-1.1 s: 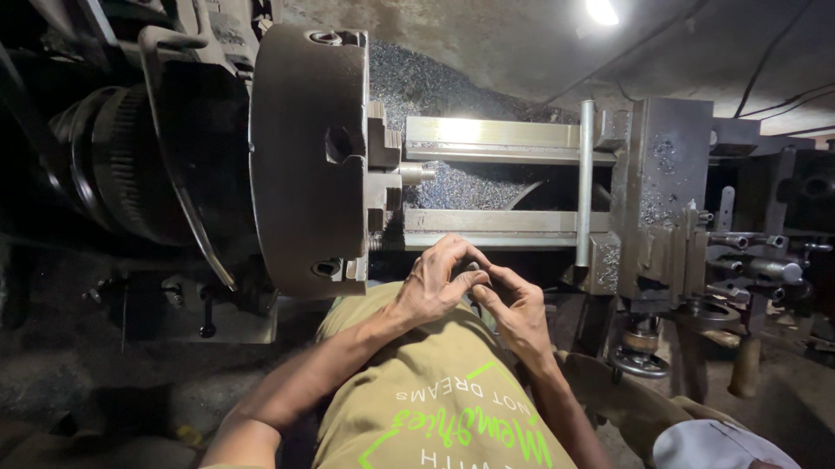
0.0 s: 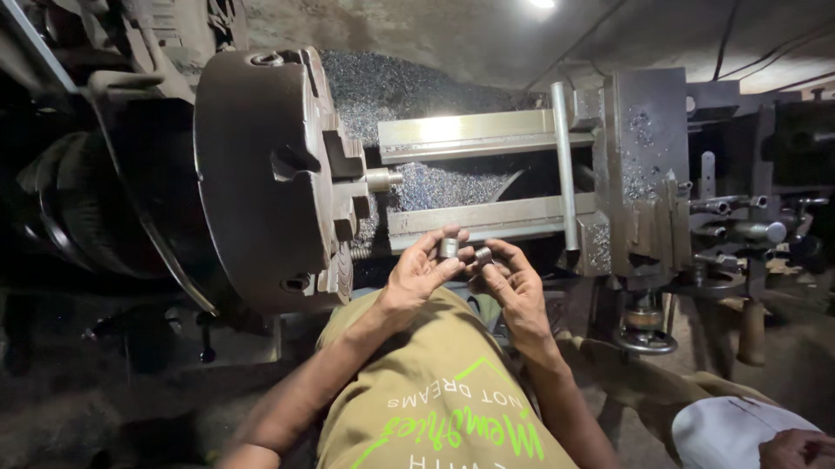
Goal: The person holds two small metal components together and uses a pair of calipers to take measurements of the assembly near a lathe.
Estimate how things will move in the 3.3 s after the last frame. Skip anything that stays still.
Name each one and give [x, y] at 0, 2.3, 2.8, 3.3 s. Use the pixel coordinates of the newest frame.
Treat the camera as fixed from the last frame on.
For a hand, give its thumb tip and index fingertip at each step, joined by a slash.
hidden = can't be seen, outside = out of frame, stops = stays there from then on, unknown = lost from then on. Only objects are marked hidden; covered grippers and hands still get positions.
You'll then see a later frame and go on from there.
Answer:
short metal sleeve: [449, 248] [558, 303] [599, 390] [530, 427]
small metal plug: [484, 257] [571, 298] [583, 394] [518, 431]
right hand: [490, 268]/[486, 248] [542, 312]/[561, 294] [605, 395]/[605, 387] [540, 434]/[536, 424]

